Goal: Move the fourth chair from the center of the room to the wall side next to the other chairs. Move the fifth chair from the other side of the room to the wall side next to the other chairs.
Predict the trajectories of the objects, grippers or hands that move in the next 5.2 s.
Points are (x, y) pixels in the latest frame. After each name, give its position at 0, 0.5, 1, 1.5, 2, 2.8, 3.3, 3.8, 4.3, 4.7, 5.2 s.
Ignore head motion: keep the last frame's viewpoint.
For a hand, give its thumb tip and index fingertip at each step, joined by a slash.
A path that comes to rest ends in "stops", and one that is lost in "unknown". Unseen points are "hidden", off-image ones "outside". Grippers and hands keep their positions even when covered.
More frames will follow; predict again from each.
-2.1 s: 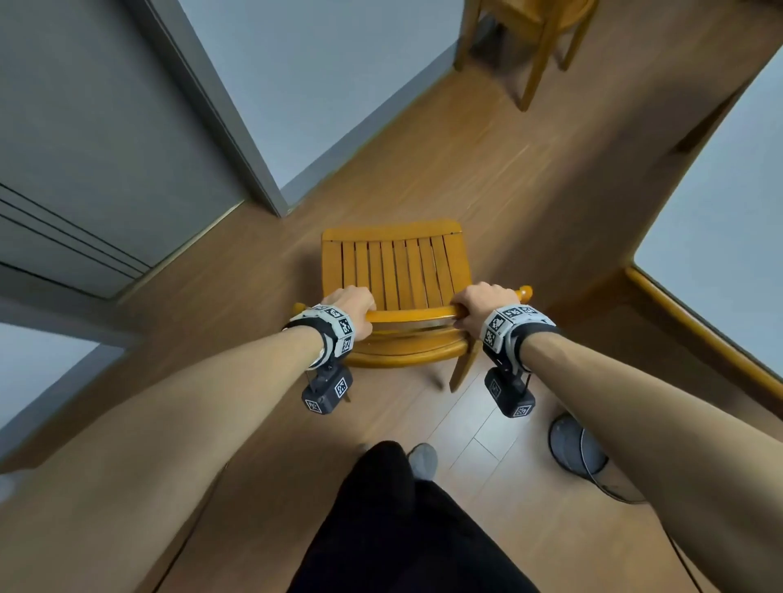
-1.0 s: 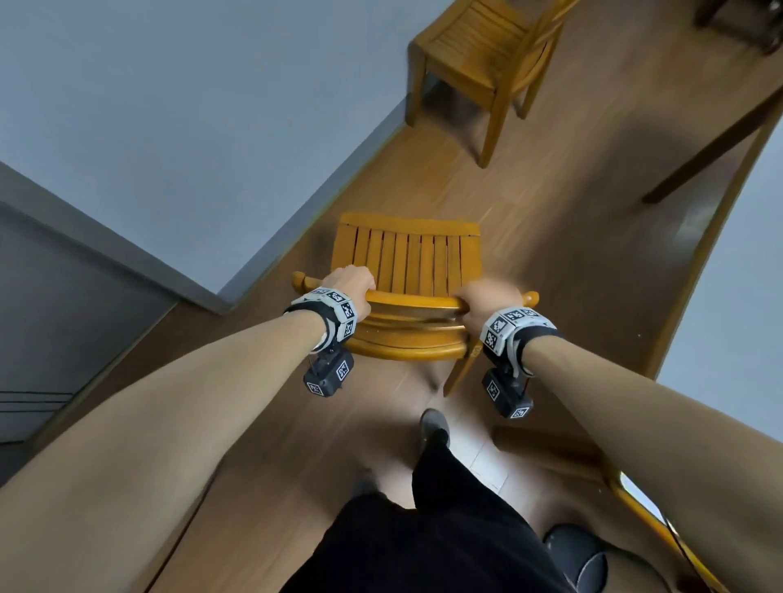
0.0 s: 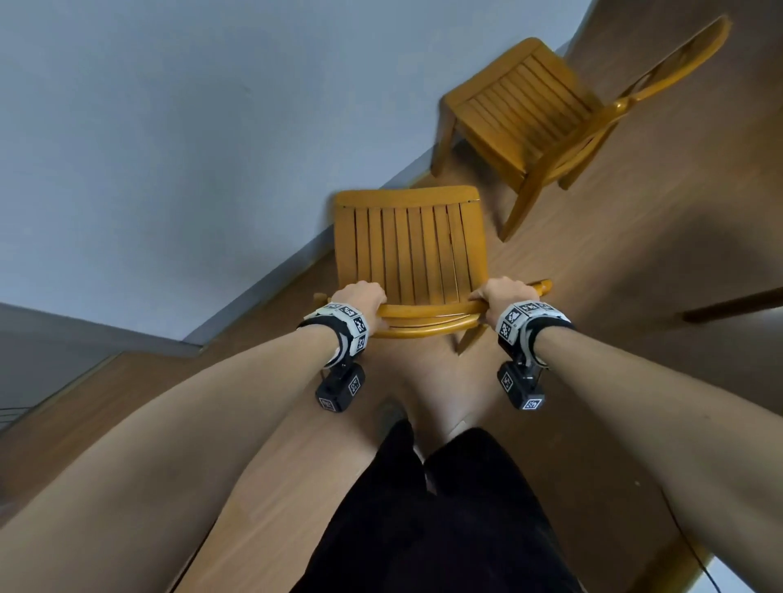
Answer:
wooden slatted chair: (412, 269) (463, 190) (488, 155) (497, 163) (409, 238) (409, 238) hidden hidden hidden hidden hidden
left hand: (386, 321)/(382, 316) (451, 244)/(445, 244) (502, 204)/(499, 204) (518, 220)/(508, 223) (471, 227)/(437, 224) outside outside outside unknown
right hand: (486, 316)/(467, 307) (537, 210)/(516, 214) (570, 154)/(544, 159) (572, 174)/(551, 170) (535, 185)/(519, 186) (170, 527)/(144, 545) outside outside unknown

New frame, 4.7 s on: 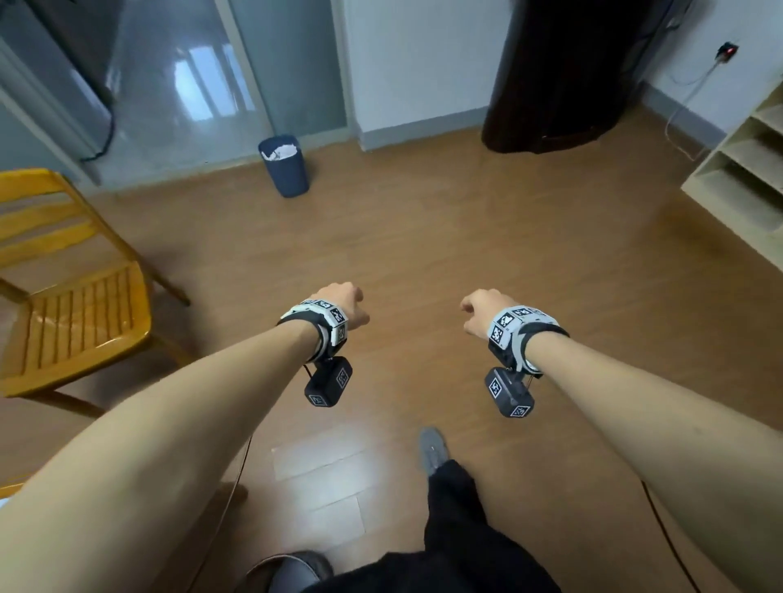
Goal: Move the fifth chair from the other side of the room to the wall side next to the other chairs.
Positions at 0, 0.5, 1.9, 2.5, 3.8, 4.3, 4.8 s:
wooden slatted chair: (71, 306) (71, 306) (71, 306) (71, 306) (73, 307) (84, 316) (72, 322)
left hand: (367, 317)/(360, 298) (241, 201)/(230, 199) (2, 105)/outside outside (5, 163)/(16, 176) (23, 181)/(27, 189) outside
right hand: (473, 324)/(461, 307) (320, 189)/(312, 191) (62, 79)/(56, 86) outside outside outside outside

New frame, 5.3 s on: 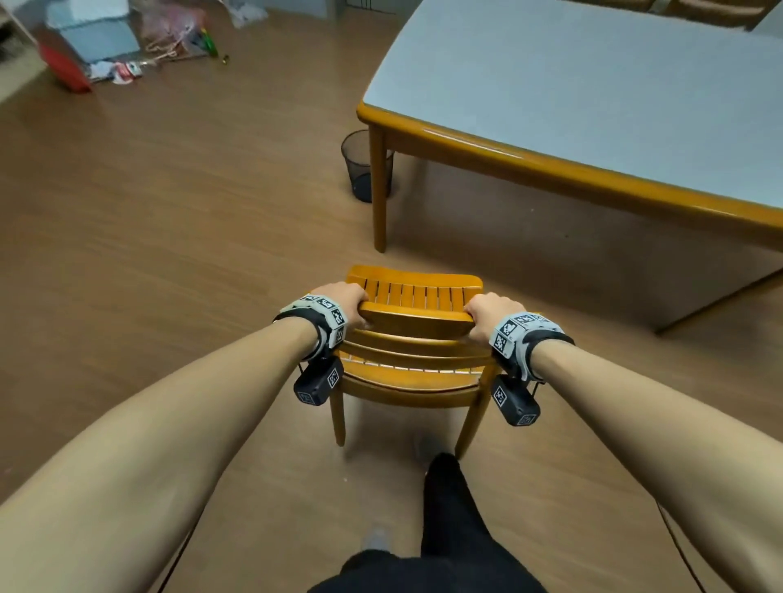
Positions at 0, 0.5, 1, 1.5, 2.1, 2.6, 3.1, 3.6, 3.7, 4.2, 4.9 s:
wooden slatted chair: (414, 336) (400, 312) (333, 310) (278, 272) (266, 219) (263, 173) (267, 133) (264, 122) (267, 125) (268, 136) (269, 110)
left hand: (371, 325)/(366, 319) (374, 298)/(366, 290) (289, 312)/(282, 312) (201, 254)/(197, 254) (192, 172)/(190, 172) (177, 107)/(181, 104) (173, 34)/(176, 36) (179, 3)/(181, 3) (178, 10)/(181, 10) (177, 50)/(182, 52) (184, 9)/(189, 12)
right hand: (459, 337)/(467, 329) (459, 292)/(461, 283) (371, 271)/(370, 267) (279, 222)/(278, 222) (259, 152)/(258, 154) (241, 96)/(242, 97) (234, 33)/(237, 34) (234, 3)/outside (235, 10)/(239, 8) (239, 45)/(240, 48) (246, 9)/(246, 11)

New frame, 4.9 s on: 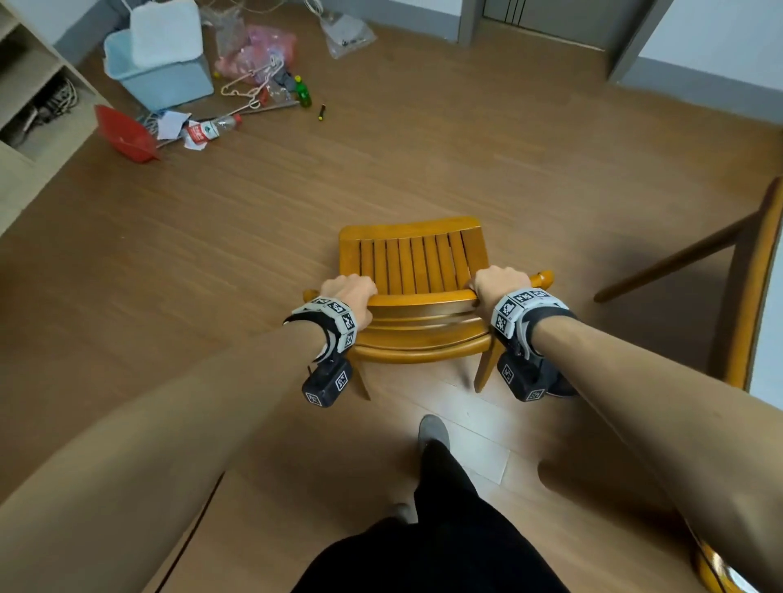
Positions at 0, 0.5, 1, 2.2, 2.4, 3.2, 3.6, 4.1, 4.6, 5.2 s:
wooden slatted chair: (417, 290) (446, 205) (501, 124) outside outside outside outside outside outside outside
left hand: (363, 309)/(368, 302) (397, 215)/(401, 212) (455, 125)/(462, 123) outside outside outside outside outside outside outside
right hand: (479, 302)/(476, 303) (500, 228)/(499, 229) (536, 169)/(531, 166) (760, 34)/(756, 36) outside outside outside outside outside outside

